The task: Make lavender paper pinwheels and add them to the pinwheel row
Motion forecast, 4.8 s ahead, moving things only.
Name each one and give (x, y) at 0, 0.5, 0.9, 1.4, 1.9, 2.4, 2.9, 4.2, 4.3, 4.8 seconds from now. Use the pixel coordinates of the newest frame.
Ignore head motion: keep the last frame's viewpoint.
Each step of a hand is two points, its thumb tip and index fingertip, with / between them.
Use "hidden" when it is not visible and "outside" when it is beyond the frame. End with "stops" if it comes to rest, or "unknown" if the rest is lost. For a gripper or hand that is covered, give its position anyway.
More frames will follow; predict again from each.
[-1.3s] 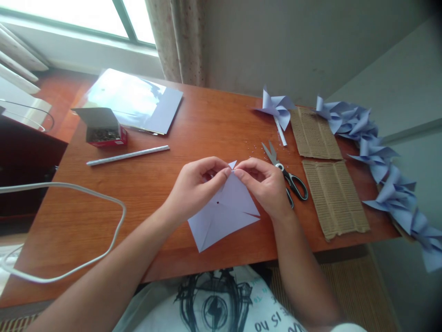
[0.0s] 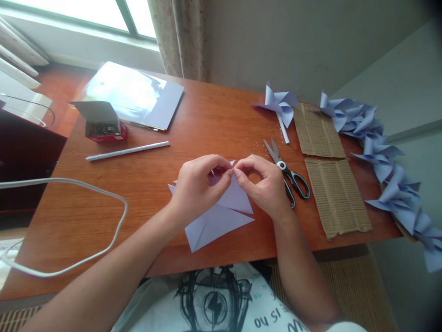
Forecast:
lavender paper square with diagonal cuts: (215, 206) (222, 199) (222, 198) (226, 196) (223, 199) (221, 197) (224, 197) (224, 200) (224, 200) (217, 202)
right hand: (237, 171)/(236, 176) (239, 169)/(234, 172) (239, 168)/(235, 170) (238, 168)/(233, 168) (238, 165)/(235, 169) (238, 166)/(236, 169) (237, 168)/(232, 168) (237, 169)/(229, 167) stops

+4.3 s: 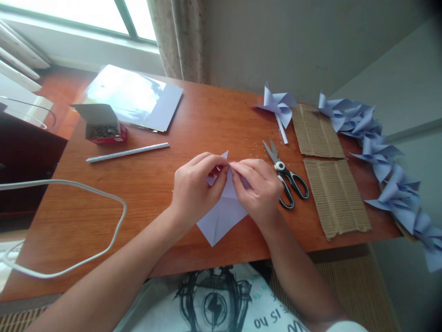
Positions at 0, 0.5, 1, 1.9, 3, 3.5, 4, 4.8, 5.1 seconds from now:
lavender paper square with diagonal cuts: (222, 200) (215, 203) (218, 199) (225, 197) (222, 195) (220, 191) (221, 192) (228, 188) (230, 189)
black and white scissors: (283, 171) (283, 171) (283, 171) (283, 171) (283, 171) (283, 172) (299, 172) (261, 185) (262, 186)
left hand: (225, 168)/(229, 170) (226, 169)/(228, 171) (227, 169)/(228, 172) (233, 173)/(234, 176) (230, 173)/(232, 174) (229, 173)/(232, 174) (231, 172)/(232, 173) (234, 176)/(243, 178) (237, 178)/(243, 179)
right hand: (236, 170)/(228, 168) (234, 172)/(225, 168) (241, 170)/(225, 169) (237, 170)/(238, 171) (251, 165)/(249, 163) (287, 190)/(292, 175) (293, 194)/(294, 173) (256, 204)/(263, 171) (258, 204)/(266, 172)

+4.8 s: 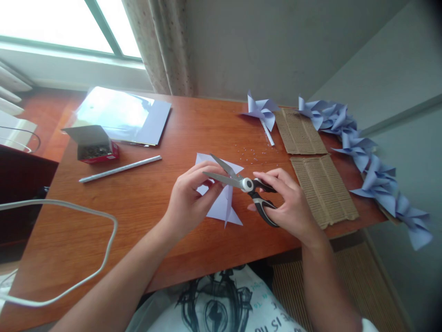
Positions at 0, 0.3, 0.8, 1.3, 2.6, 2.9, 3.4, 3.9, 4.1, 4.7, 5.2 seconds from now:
lavender paper square with diagonal cuts: (220, 194) (222, 194) (221, 193) (218, 195) (214, 206) (214, 210) (215, 210) (212, 209) (211, 208) (211, 211) (226, 190)
black and white scissors: (251, 187) (252, 188) (252, 189) (267, 180) (244, 170) (247, 170) (244, 172) (241, 176) (241, 177) (240, 179) (269, 167)
left hand: (225, 182)/(233, 183) (227, 183)/(233, 183) (226, 182)/(231, 184) (228, 181)/(228, 185) (228, 182)/(227, 178) (226, 185)/(230, 181) (231, 184)/(229, 186) (233, 182)/(228, 184) (231, 181)/(224, 183) (230, 182)/(226, 186) (205, 160)/(196, 149)
right hand: (249, 205)/(252, 174) (250, 205)/(254, 174) (252, 204)/(255, 176) (262, 197)/(255, 182) (229, 180)/(236, 168) (231, 180)/(236, 167) (228, 184)/(234, 170) (229, 193)/(231, 175) (230, 195)/(231, 176) (229, 197)/(230, 178) (251, 184)/(253, 177)

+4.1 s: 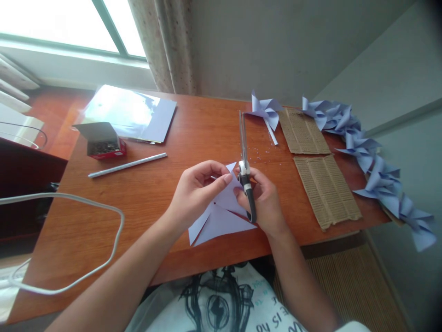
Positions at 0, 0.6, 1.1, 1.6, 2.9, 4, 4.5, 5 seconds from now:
lavender paper square with diagonal cuts: (216, 204) (216, 206) (231, 187) (229, 185) (223, 192) (217, 195) (215, 201) (213, 198)
black and white scissors: (245, 174) (245, 176) (273, 165) (271, 168) (267, 175) stops
left hand: (236, 177)/(229, 179) (236, 178)/(231, 182) (210, 157)/(201, 146) (213, 158)/(205, 153) (221, 170)/(217, 162) (226, 172)/(226, 171) stops
right hand: (235, 192)/(235, 174) (233, 194)/(234, 175) (255, 181)/(257, 175) (255, 182)/(260, 177) (274, 186)/(272, 175) (229, 166)/(228, 165) (230, 170)/(227, 170) (231, 173)/(224, 173)

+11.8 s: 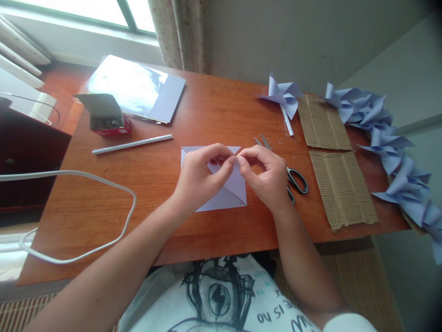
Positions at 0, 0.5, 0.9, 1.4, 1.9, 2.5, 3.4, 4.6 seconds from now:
left hand: (235, 160)/(236, 165) (234, 162)/(235, 164) (231, 161)/(234, 164) (230, 161)/(234, 161) (229, 158)/(233, 158) (230, 156)/(232, 156) (240, 162)/(237, 162) (236, 162)/(238, 164)
right hand: (240, 160)/(237, 163) (240, 159)/(237, 162) (238, 161)/(236, 161) (240, 158)/(236, 161) (239, 160)/(232, 157) (241, 157)/(231, 155) (240, 161)/(241, 160) (239, 160)/(241, 161)

